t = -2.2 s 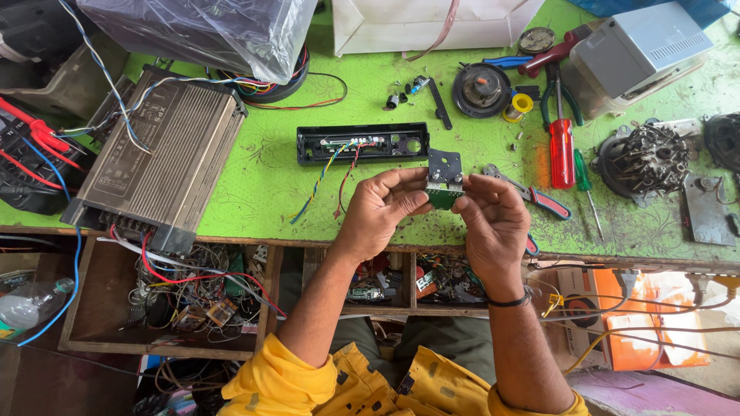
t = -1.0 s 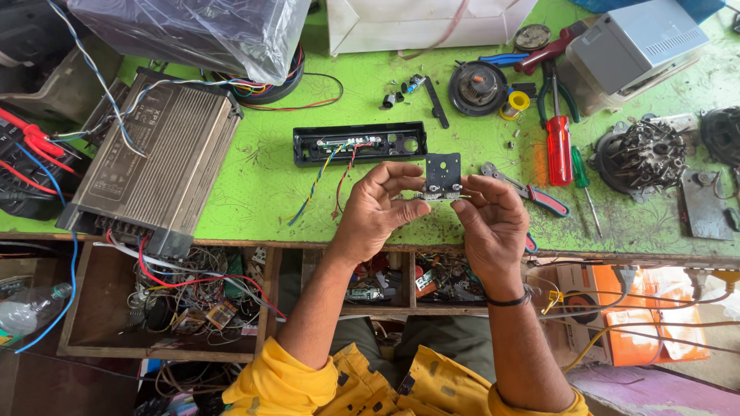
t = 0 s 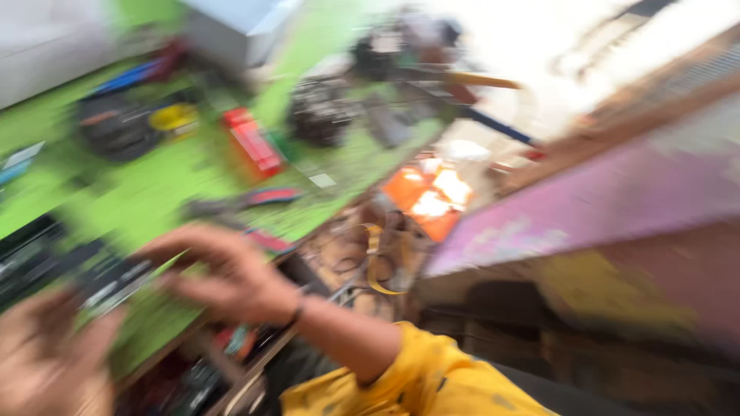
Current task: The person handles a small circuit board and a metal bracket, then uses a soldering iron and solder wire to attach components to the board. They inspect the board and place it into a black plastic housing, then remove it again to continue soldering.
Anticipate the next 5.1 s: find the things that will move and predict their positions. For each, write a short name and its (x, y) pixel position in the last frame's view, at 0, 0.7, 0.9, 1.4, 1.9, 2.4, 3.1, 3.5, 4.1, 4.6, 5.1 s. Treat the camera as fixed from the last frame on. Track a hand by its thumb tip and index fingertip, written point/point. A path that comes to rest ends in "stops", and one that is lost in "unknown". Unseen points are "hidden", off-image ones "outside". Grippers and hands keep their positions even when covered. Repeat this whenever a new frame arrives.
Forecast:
green circuit board with metal bracket: (121, 285) (124, 278) (146, 270) (157, 257) (166, 255) (167, 256) (170, 253) (161, 256) (140, 275) stops
yellow spool of solder wire: (173, 119) (173, 119) (173, 119) (173, 119) (173, 119) (173, 119) (173, 119) (173, 119) (190, 154) (228, 392) (223, 395)
left hand: (109, 303)/(72, 273) (95, 293)/(69, 289) (126, 278)/(110, 272) (122, 255)/(124, 250) (122, 252)/(132, 251) (118, 253)/(133, 249) (143, 256)/(139, 253) (141, 262)/(125, 259) (156, 341)/(147, 317) (253, 401)/(216, 348) (229, 397)/(232, 359)
right hand: (165, 282)/(151, 253) (162, 267)/(150, 249) (175, 254)/(166, 230) (192, 233)/(178, 213) (199, 231)/(187, 214) (198, 231)/(188, 216) (200, 230)/(190, 214) (198, 149)/(199, 130) (202, 167)/(185, 136) (261, 366)/(221, 355) (264, 352)/(236, 353)

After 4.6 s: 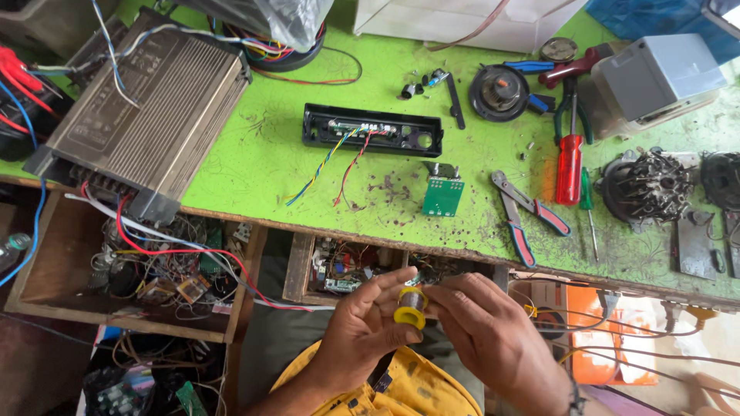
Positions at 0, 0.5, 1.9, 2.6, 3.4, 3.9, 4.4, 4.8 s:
yellow spool of solder wire: (410, 309) (397, 306) (374, 215) (387, 273) (378, 188) (381, 194) (383, 190) (391, 191)
small round flux tin: (557, 50) (557, 50) hidden (445, 276) (490, 150) stops
blue-handled soldering iron: hidden hidden hidden hidden hidden hidden (701, 355) (552, 265)
left hand: (412, 331)/(413, 274) (400, 311)/(412, 290) (417, 222)/(415, 218) (425, 272)/(419, 272) (415, 187)/(409, 186) (419, 198)/(411, 198) (422, 194)/(411, 194) (429, 193)/(421, 191)

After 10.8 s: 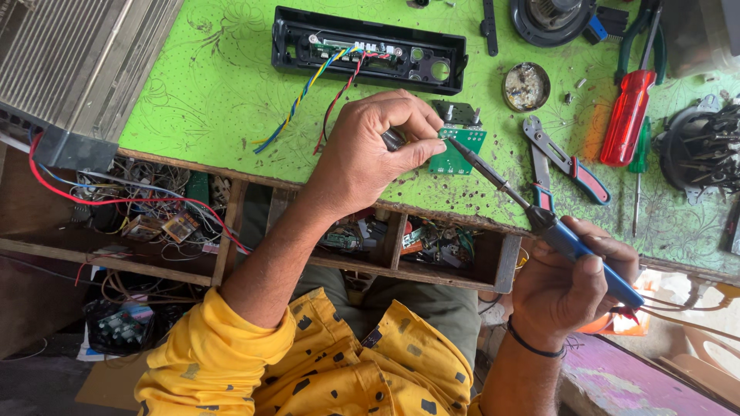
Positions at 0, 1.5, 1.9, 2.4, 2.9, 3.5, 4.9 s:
blue-handled soldering iron: (548, 228) (591, 235) (566, 236) (540, 227) stops
left hand: (440, 150)/(429, 144) (411, 112)/(400, 117) (435, 139)/(414, 137) (436, 142)/(420, 142) (438, 142)/(422, 142) (439, 142)/(428, 142) (440, 135)/(425, 137)
right hand: (598, 260)/(597, 243) (626, 282)/(637, 262) (596, 274)/(612, 257) (571, 263)/(581, 246) (580, 256)/(586, 239) stops

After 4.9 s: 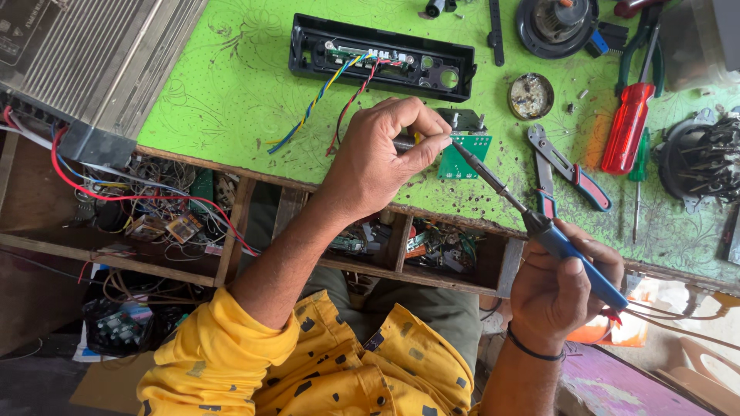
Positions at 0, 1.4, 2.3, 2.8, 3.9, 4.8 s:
yellow spool of solder wire: (407, 141) (392, 130) (407, 143) (411, 146) (377, 144) (425, 220)
blue-handled soldering iron: (541, 229) (545, 231) (544, 228) (542, 227) (607, 257) (630, 287)
left hand: (448, 141)/(433, 143) (441, 123)/(427, 129) (440, 150)/(432, 146) (442, 148)/(432, 146) (425, 123)/(418, 124) (463, 222)/(454, 216)
right hand: (578, 263)/(582, 246) (587, 267)/(589, 248) (583, 265)/(586, 248) (580, 263)/(584, 248) (620, 309)/(631, 290) (605, 321)/(624, 330)

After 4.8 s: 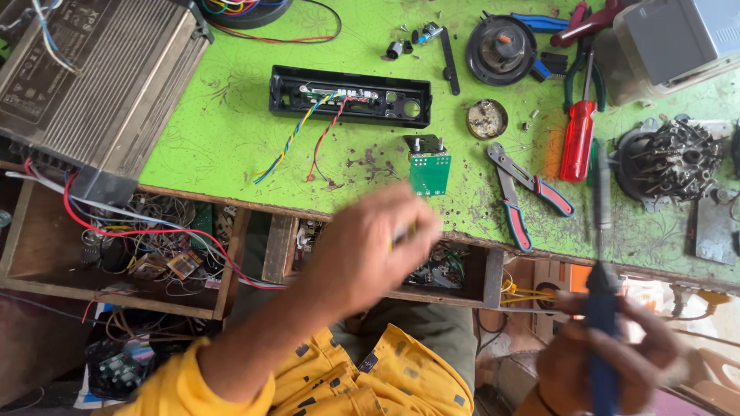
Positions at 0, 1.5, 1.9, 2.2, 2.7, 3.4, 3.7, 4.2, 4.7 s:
yellow spool of solder wire: (401, 235) (392, 188) hidden hidden hidden hidden hidden hidden hidden
blue-handled soldering iron: (601, 285) (537, 244) (540, 243) (534, 238) (533, 237) (532, 238) (543, 242) (533, 241) (534, 240)
left hand: (436, 234)/(427, 229) (417, 182)/(406, 178) (420, 193)/(413, 187) (418, 193)/(416, 177) (421, 193)/(411, 186) stops
right hand: (582, 321)/(602, 328) (577, 281)/(575, 264) (585, 276)/(581, 262) (579, 270)/(575, 257) (579, 267)/(575, 254) (578, 268)/(574, 255) (587, 273)/(579, 261) (580, 271)/(576, 258) (579, 269)/(576, 254)

